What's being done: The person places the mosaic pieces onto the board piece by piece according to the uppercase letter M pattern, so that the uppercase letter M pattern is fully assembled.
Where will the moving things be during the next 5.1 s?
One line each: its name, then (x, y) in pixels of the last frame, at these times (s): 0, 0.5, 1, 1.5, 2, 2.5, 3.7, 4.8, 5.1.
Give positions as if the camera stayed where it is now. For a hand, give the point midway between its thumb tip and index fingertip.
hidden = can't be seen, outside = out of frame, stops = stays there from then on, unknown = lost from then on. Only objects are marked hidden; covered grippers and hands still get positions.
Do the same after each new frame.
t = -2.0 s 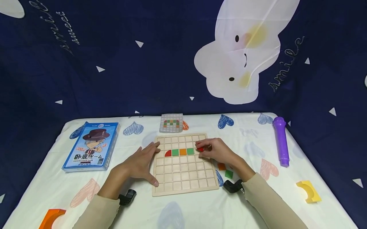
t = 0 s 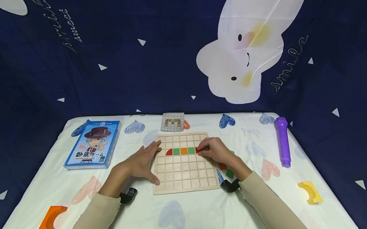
green square tile: hidden hidden (217, 156) (217, 156) (218, 156) (219, 157) (214, 154) (190, 159) (180, 160)
right hand: (194, 153) (195, 152) (210, 152) (214, 160) (213, 158) (213, 159) (210, 155) (186, 159) (175, 162)

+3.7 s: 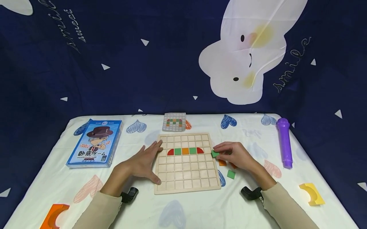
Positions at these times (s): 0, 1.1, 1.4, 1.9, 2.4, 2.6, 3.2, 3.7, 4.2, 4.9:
green square tile: (215, 154) (192, 159) (182, 160) (172, 159) stops
right hand: (211, 156) (187, 159) (177, 162) (167, 161) (165, 162) (165, 163) (165, 163) (171, 164) (194, 168) (220, 169)

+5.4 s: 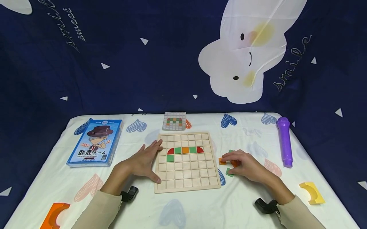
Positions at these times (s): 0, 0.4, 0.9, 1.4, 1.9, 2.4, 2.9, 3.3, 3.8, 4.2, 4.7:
orange square tile: (222, 162) (222, 162) (222, 161) (221, 158) (212, 157) (200, 159) (184, 165) (175, 167) (170, 166) stops
right hand: (221, 168) (219, 165) (218, 166) (218, 162) (209, 161) (196, 162) (179, 168) (170, 171) (165, 169) stops

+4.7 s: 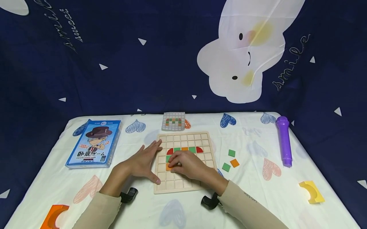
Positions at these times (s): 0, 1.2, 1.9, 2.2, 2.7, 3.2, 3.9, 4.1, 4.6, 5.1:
right hand: (165, 170) (181, 171) (215, 160) (225, 158) (229, 160) (228, 159) (228, 159) (227, 159) (227, 156) (222, 154)

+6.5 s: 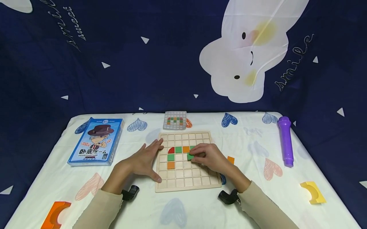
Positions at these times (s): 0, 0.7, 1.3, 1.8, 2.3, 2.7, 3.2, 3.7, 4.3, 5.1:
right hand: (186, 158) (183, 159) (183, 160) (183, 160) (184, 158) (197, 160) (217, 160) (222, 168) stops

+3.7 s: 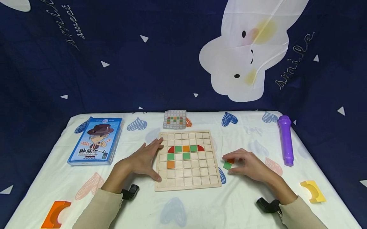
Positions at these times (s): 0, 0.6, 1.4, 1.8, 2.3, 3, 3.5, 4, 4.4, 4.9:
green square tile: (228, 166) (227, 166) (228, 164) (226, 158) (218, 158) (205, 155) (202, 155) stops
right hand: (222, 167) (222, 168) (223, 166) (222, 161) (215, 161) (202, 157) (199, 157) (199, 158) (199, 158) (211, 159)

